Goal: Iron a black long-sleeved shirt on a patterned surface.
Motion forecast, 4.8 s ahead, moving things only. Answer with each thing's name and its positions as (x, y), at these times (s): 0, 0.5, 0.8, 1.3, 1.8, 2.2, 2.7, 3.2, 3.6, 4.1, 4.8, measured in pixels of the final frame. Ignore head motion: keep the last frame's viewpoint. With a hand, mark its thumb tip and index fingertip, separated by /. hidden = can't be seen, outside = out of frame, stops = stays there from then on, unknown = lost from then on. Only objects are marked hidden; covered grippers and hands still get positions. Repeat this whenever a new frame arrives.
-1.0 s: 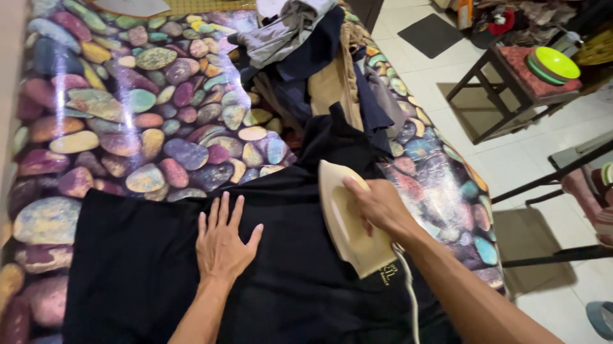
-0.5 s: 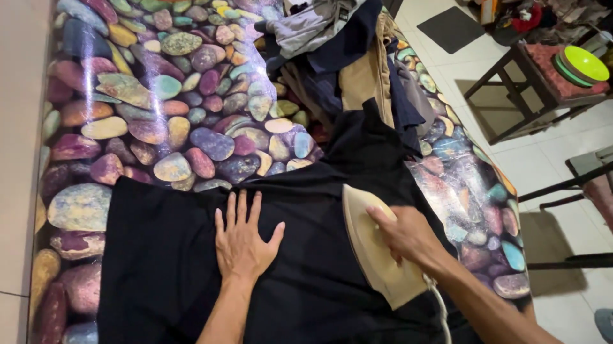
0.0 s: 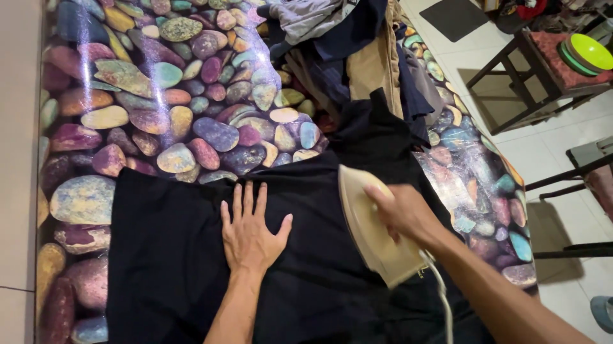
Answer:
cream electric clothes iron: (377, 226) (361, 202) (392, 248) (348, 218) (351, 208) (365, 244) (368, 229) (357, 208) (426, 204) (481, 137) (510, 158)
left hand: (288, 216)/(261, 182) (288, 217)/(260, 183) (289, 217)/(259, 185) (316, 230)/(298, 184) (324, 250)/(293, 180) (325, 250)/(298, 180) (325, 249)/(300, 181) (322, 247)/(299, 181) (325, 246)/(302, 179) (328, 252)/(309, 180) (324, 258)/(303, 188)
right hand: (369, 187)/(378, 214) (350, 164)/(360, 190) (379, 207)/(387, 232) (339, 177)/(348, 202) (339, 169)/(351, 198) (350, 204)/(363, 230) (356, 192)/(366, 216) (343, 169)/(356, 198) (421, 178)/(425, 193) (482, 135)/(482, 138) (495, 166)/(496, 167)

